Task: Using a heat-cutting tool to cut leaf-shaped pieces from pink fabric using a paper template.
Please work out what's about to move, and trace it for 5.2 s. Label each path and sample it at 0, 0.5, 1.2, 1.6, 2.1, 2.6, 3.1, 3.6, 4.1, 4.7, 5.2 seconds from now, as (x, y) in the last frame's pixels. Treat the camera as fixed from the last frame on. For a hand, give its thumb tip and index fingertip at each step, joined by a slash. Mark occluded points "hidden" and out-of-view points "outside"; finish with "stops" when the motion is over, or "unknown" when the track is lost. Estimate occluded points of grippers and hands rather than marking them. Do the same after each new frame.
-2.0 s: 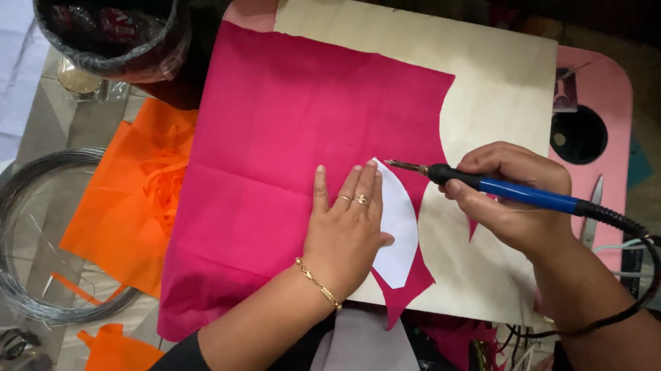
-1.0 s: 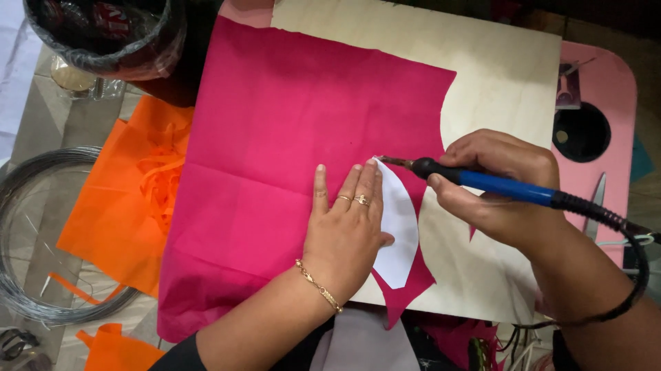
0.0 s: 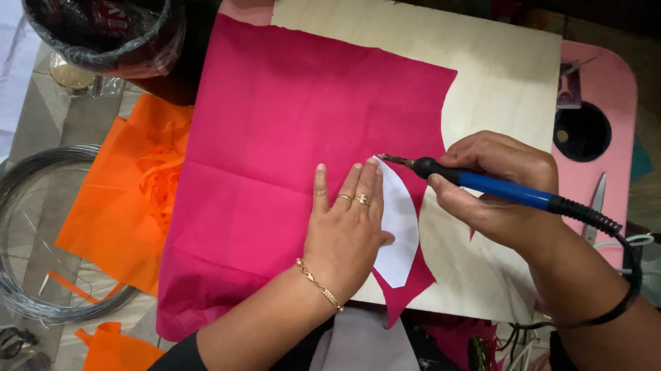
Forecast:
left hand: (391, 238)/(379, 169) (390, 237)/(379, 169) (390, 236)/(378, 171) (389, 237)/(378, 170) (390, 236)/(379, 171) (391, 232)/(381, 174) (399, 213)/(390, 157) (379, 191)/(373, 166) (373, 163)/(388, 152) (368, 155)/(389, 154) (370, 173)/(393, 150)
right hand: (431, 175)/(442, 168) (438, 183)/(447, 178) (458, 204)/(471, 200) (471, 227)/(485, 220) (422, 173)/(457, 161) (424, 138)/(465, 133) (564, 212)/(613, 220) (458, 329)/(492, 334) (402, 234)/(420, 235) (388, 219)/(401, 221) (383, 216)/(397, 220)

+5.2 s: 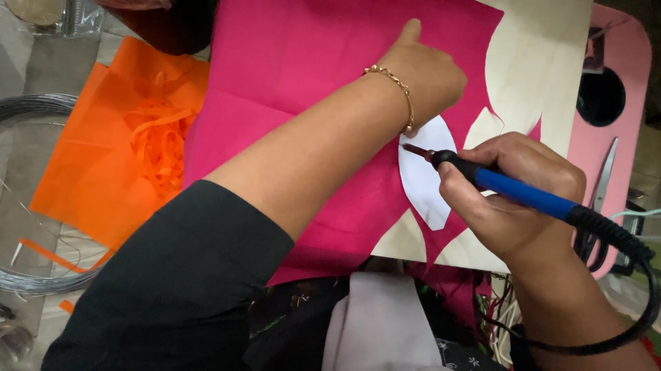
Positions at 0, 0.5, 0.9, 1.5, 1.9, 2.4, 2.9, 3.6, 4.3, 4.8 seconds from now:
left hand: (402, 128)/(428, 105) (400, 129)/(427, 105) (398, 137)/(424, 112) (401, 118)/(422, 117) (397, 142)/(426, 113) (396, 129)/(419, 122) (402, 144)/(426, 120) (401, 160)/(419, 138) (410, 174)/(426, 139) (407, 179)/(423, 143)
right hand: (448, 160)/(464, 164) (446, 163)/(462, 167) (447, 170)/(460, 171) (446, 182)/(462, 185) (448, 191)/(464, 193) (454, 208)/(472, 208) (457, 219)/(472, 216) (465, 230)/(479, 226) (467, 244)/(484, 233) (469, 248)/(488, 239)

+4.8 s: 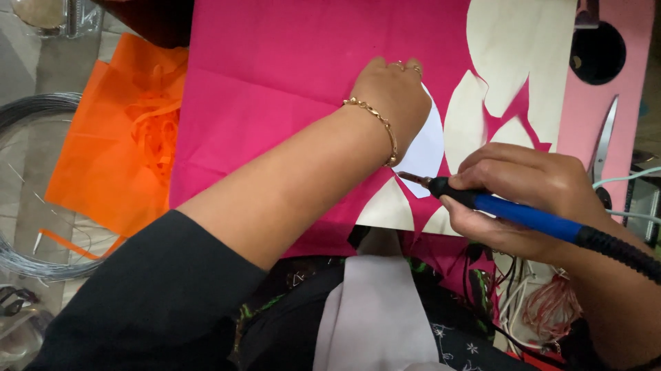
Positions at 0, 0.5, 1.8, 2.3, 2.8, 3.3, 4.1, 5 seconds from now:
left hand: (391, 148)/(407, 111) (388, 157)/(410, 111) (392, 156)/(404, 114) (394, 159)/(403, 114) (396, 163)/(402, 124) (397, 168)/(406, 120) (398, 165)/(405, 126) (396, 171)/(407, 124)
right hand: (440, 201)/(458, 191) (447, 206)/(462, 191) (461, 215)/(473, 202) (464, 219)/(481, 208) (465, 223)/(480, 214) (465, 223)/(479, 213) (468, 229)/(486, 218) (477, 230)/(493, 221)

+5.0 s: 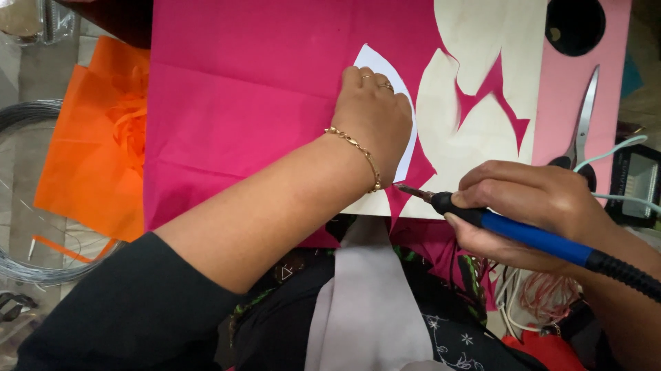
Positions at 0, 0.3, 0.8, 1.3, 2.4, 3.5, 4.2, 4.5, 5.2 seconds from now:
left hand: (376, 161)/(385, 112) (379, 165)/(384, 110) (377, 166)/(387, 104) (382, 169)/(387, 105) (377, 171)/(387, 106) (392, 166)/(385, 97) (392, 140)/(393, 121) (443, 179)/(401, 126) (454, 201)/(400, 125)
right hand: (448, 216)/(464, 205) (448, 215)/(468, 211) (466, 201)/(482, 197) (455, 199)/(472, 186) (468, 195)/(485, 183) (408, 178)/(486, 134) (544, 146)/(561, 108) (556, 60)/(592, 51) (380, 47)/(398, 38)

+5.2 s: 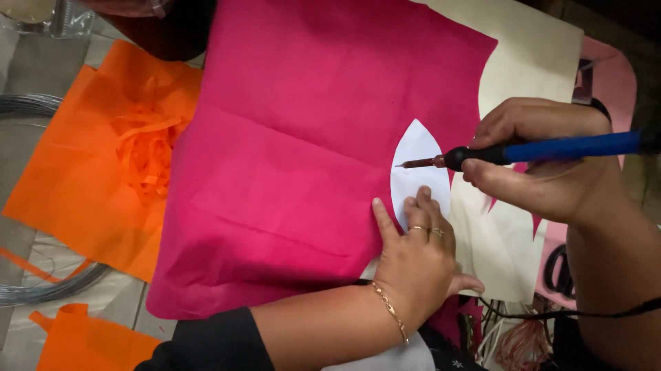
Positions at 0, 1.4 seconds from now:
right hand: (460, 161)/(480, 158) (450, 143)/(470, 146)

